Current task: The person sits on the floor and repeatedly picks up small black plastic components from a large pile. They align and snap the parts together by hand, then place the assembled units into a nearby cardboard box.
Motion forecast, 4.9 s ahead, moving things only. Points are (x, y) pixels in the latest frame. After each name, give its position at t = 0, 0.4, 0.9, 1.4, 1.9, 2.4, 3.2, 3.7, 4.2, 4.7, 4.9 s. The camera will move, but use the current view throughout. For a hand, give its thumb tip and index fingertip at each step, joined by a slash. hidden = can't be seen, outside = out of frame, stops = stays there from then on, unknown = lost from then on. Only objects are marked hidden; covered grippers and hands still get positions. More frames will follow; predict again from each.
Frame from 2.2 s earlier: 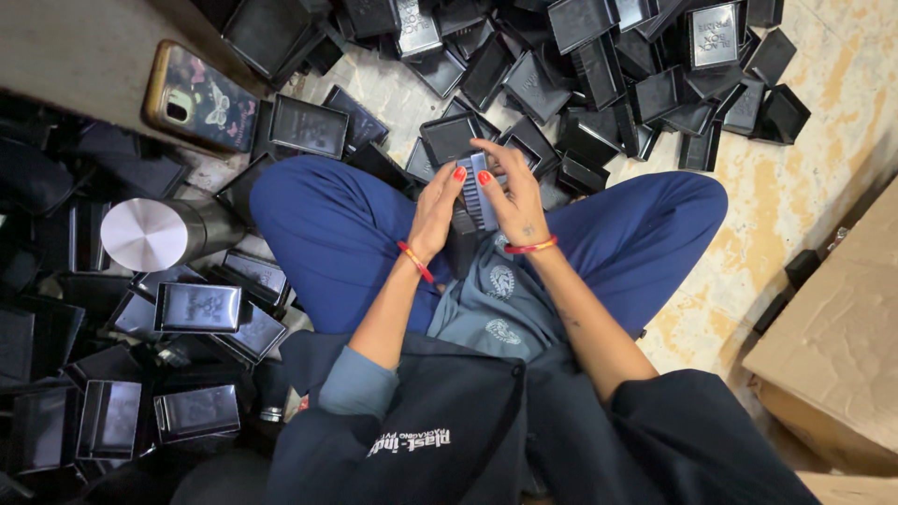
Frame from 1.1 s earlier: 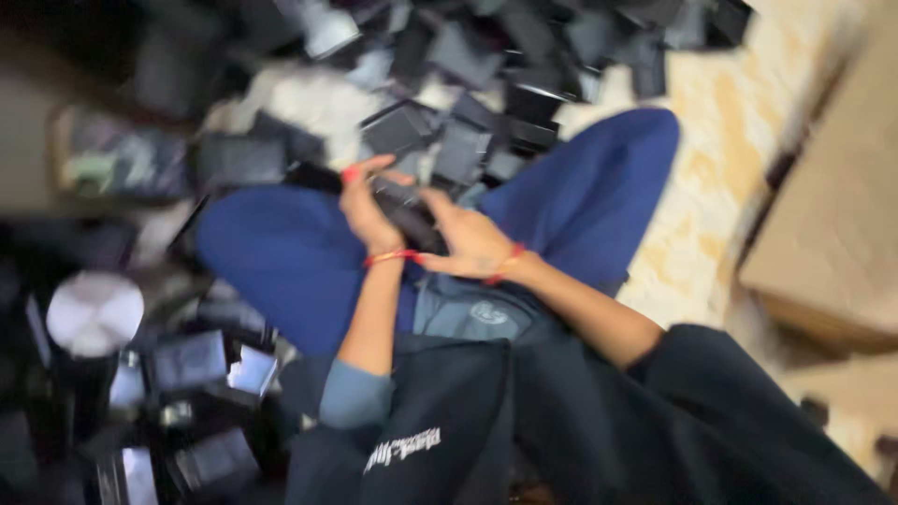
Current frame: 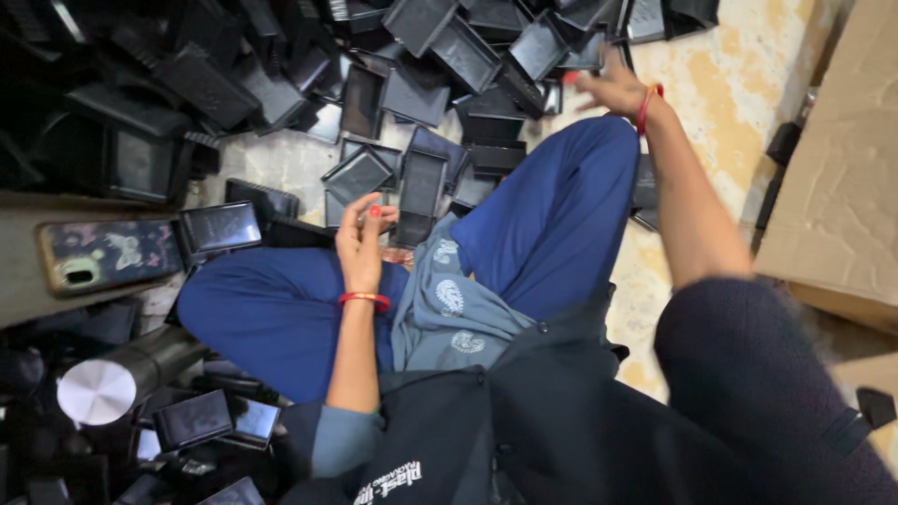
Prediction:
black plastic case half: hidden (398, 109) (376, 202) (372, 216) (383, 204) (382, 205) (429, 206) (405, 231) (407, 231) (422, 226) (422, 227)
black plastic case half: hidden hidden hidden (488, 85) (414, 178) (387, 198) (435, 202) (414, 225) (427, 224) stops
left hand: (374, 209)/(377, 196) (383, 207)/(387, 192) (363, 215)/(376, 188) (313, 213)/(347, 168) (354, 201)/(378, 176) (375, 200)/(373, 170) (444, 237)/(415, 200) (407, 216)/(396, 192) (395, 214)/(402, 197) (418, 220)/(422, 210) (428, 238)/(408, 215)
right hand: (572, 84)/(603, 47) (406, 108)/(428, 57) (408, 178)/(421, 197) (481, 117)/(485, 72) (402, 186)/(398, 134) (380, 205)/(374, 165) (440, 142)/(441, 159) (415, 232)/(406, 189) (429, 221)/(415, 185) (414, 224)/(414, 197) (414, 205)/(429, 196)

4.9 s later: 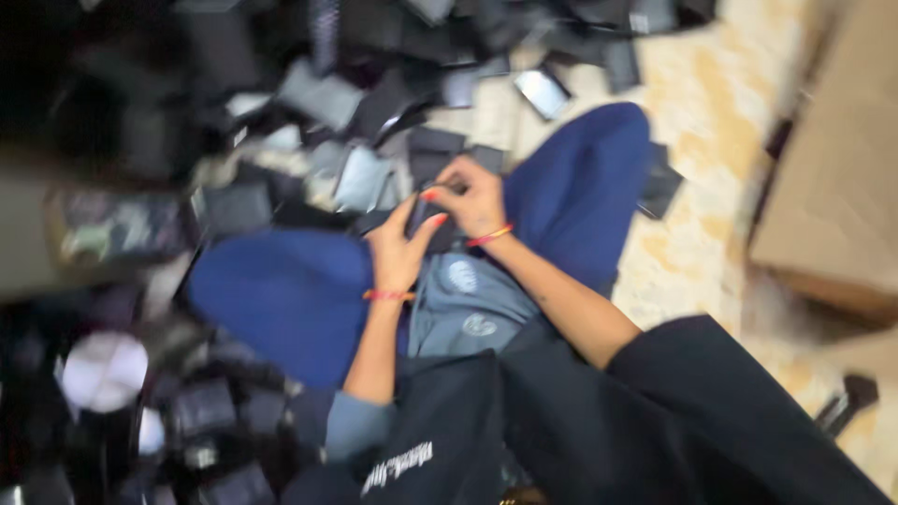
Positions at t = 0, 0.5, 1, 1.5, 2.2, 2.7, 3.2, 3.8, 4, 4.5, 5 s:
black plastic case half: (432, 213) (680, 155) hidden hidden hidden hidden hidden hidden hidden hidden hidden
black plastic case half: (439, 213) (683, 156) hidden hidden hidden hidden hidden hidden hidden hidden hidden
black plastic case half: hidden hidden (614, 69) (483, 169) (376, 201) (389, 194) (408, 187) (407, 196) (410, 195) (462, 187) (713, 206)
black plastic case half: hidden hidden hidden hidden hidden (408, 28) (413, 180) (417, 189) (416, 191) (467, 185) (713, 206)
left hand: (438, 224)/(418, 201) (392, 201)/(403, 188) (410, 209)/(413, 193) (435, 218)/(422, 167) (343, 203)/(359, 161) (346, 192)/(374, 157) (413, 198)/(393, 166) (386, 182)/(395, 166) (387, 181)/(394, 166) (471, 207)/(453, 184) (386, 204)/(351, 152)
right hand: (426, 190)/(440, 183) (714, 114)/(724, 141) (597, 92)/(634, 54) (515, 169)/(502, 139) (400, 83)/(400, 79) (401, 37)/(410, 29) (431, 191)/(421, 157) (400, 176)/(389, 140) (398, 183)/(385, 151) (477, 127)/(496, 139) (702, 161)/(725, 165)

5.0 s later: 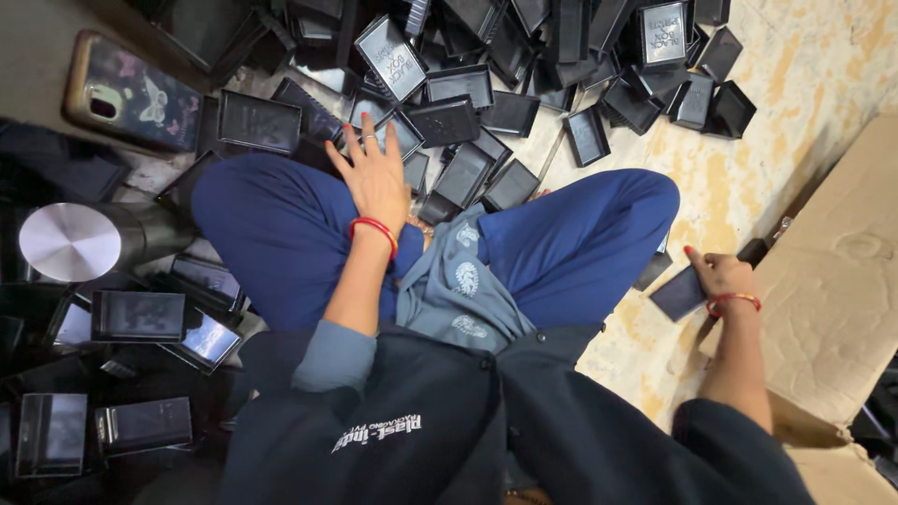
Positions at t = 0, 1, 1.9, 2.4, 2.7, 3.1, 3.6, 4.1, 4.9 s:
black plastic case half: (393, 136) (348, 136) (400, 154) (425, 170) (427, 170) (446, 185) (438, 186) (419, 226) (429, 217)
black plastic case half: hidden outside (418, 165) (448, 167) (438, 164) (454, 183) (443, 184) (441, 190) (450, 178)
left hand: (402, 183)/(389, 120) (313, 128)/(348, 109) (402, 124)/(412, 116) (415, 145)/(414, 121) (419, 156)/(412, 129) (463, 208)/(448, 164) (439, 201)/(433, 171) (422, 166)/(437, 161) (432, 173)/(439, 148)
right hand: (685, 250)/(701, 260) outside (427, 206)/(425, 150) (456, 154)/(454, 124) (441, 156)/(436, 127) (466, 148)/(472, 153) (462, 134)/(479, 123) (455, 219)/(456, 199) (453, 175)/(457, 133)

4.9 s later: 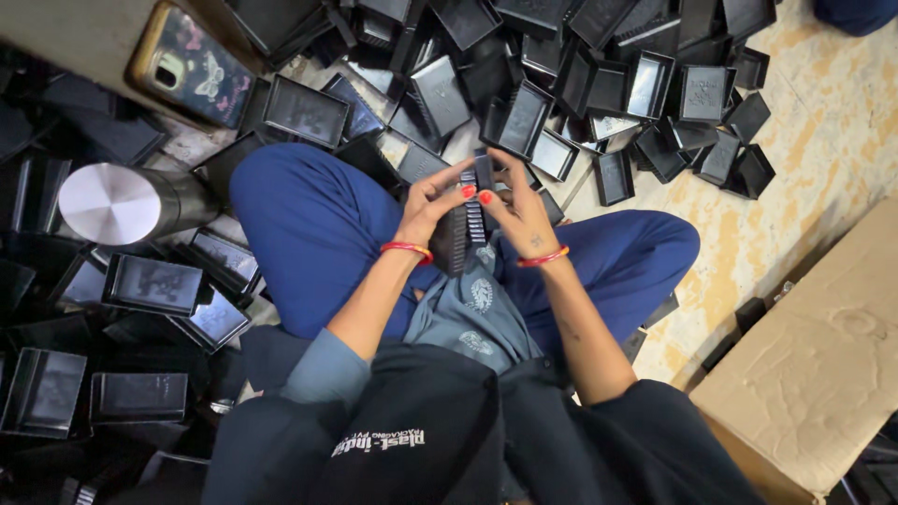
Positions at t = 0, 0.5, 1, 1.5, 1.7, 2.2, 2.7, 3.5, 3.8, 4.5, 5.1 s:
black plastic case half: (455, 231) (458, 223) (475, 214) (488, 189) (482, 206) (450, 233) (612, 311) hidden hidden hidden hidden
black plastic case half: (480, 196) (480, 205) (489, 205) (500, 187) (490, 200) (457, 230) (612, 311) hidden hidden hidden hidden
stack of black plastic cases: hidden hidden hidden hidden hidden hidden hidden (616, 353) (537, 351) (517, 356) (576, 355)
closed black plastic case: hidden hidden hidden hidden hidden hidden hidden (678, 367) (606, 341) hidden hidden
closed black plastic case: hidden hidden hidden hidden hidden hidden hidden (667, 273) (667, 273) (652, 265) (581, 253)
closed black plastic case: hidden hidden hidden hidden hidden hidden hidden (629, 271) (629, 271) (629, 271) (604, 263)
left hand: (464, 189)/(473, 165) (465, 183)/(475, 166) (482, 171)/(489, 162) (486, 146)/(493, 141) (473, 153)/(481, 139) (439, 188)/(452, 189) (432, 174)/(437, 163) (621, 383)/(634, 325) (532, 365)/(535, 334) (493, 379)/(503, 361) (559, 392)/(583, 353)
right hand: (485, 195)/(495, 154) (486, 194)/(488, 159) (497, 184)/(501, 158) (509, 162)/(513, 139) (499, 202)/(504, 179) (449, 265)/(484, 235) (619, 317)/(605, 320) (607, 395)/(653, 353) (594, 349)/(603, 349) (653, 263)/(672, 273) (571, 255)/(601, 251)

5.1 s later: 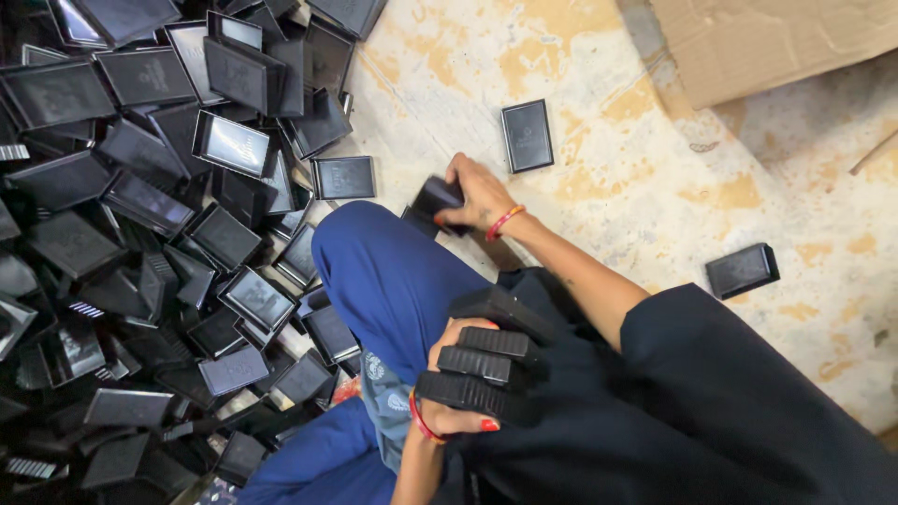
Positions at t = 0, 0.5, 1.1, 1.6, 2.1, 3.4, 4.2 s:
stack of black plastic cases: (480, 362) (463, 351) (433, 311) (358, 328) (442, 417) hidden hidden
closed black plastic case: (443, 198) (524, 127) (496, 176) (707, 319) hidden hidden hidden
closed black plastic case: (441, 210) (522, 137) (489, 193) (707, 339) hidden hidden hidden
closed black plastic case: (528, 136) (530, 149) (498, 189) (701, 321) hidden hidden hidden
closed black plastic case: (416, 213) (416, 213) (416, 213) (416, 213) (416, 213) hidden (404, 230)
left hand: (491, 425)/(492, 337) (466, 408)/(469, 348) (423, 332)/(430, 300) (371, 344)/(361, 304) (421, 457)/(424, 361) (232, 480)/(217, 420) (325, 385)/(323, 362)
right hand: (440, 214)/(452, 163) (511, 133)/(546, 92) (496, 204)/(481, 131) (687, 327)/(746, 282) outside (694, 277)/(709, 238) (421, 242)/(379, 213)

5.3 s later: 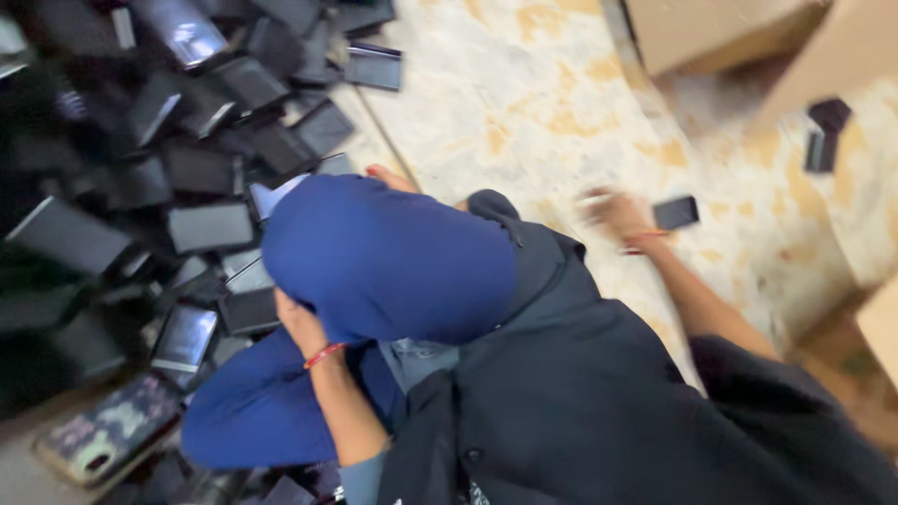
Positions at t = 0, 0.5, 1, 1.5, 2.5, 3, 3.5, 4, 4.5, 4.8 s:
black plastic case half: hidden hidden outside (307, 157) (290, 247) (295, 242) (293, 244) (286, 240) (308, 239) (317, 241)
black plastic case half: hidden hidden hidden hidden hidden hidden (98, 212) (272, 222) (307, 196) (317, 223)
left hand: (286, 285)/(295, 264) (307, 297)/(297, 276) (311, 278)/(302, 259) (333, 234)/(271, 220) (257, 285)/(250, 252) (262, 277)/(261, 237) (256, 272)/(257, 234) (250, 256)/(247, 225) (271, 233)/(254, 209) (272, 236)/(266, 213)
right hand: (578, 216)/(576, 178) (434, 205)/(435, 200) outside (321, 117)/(301, 118) (251, 222)/(220, 212) (37, 233)/outside (101, 207)/(40, 211) (306, 235)/(268, 225) (298, 184)/(272, 174) (294, 215)/(263, 206)

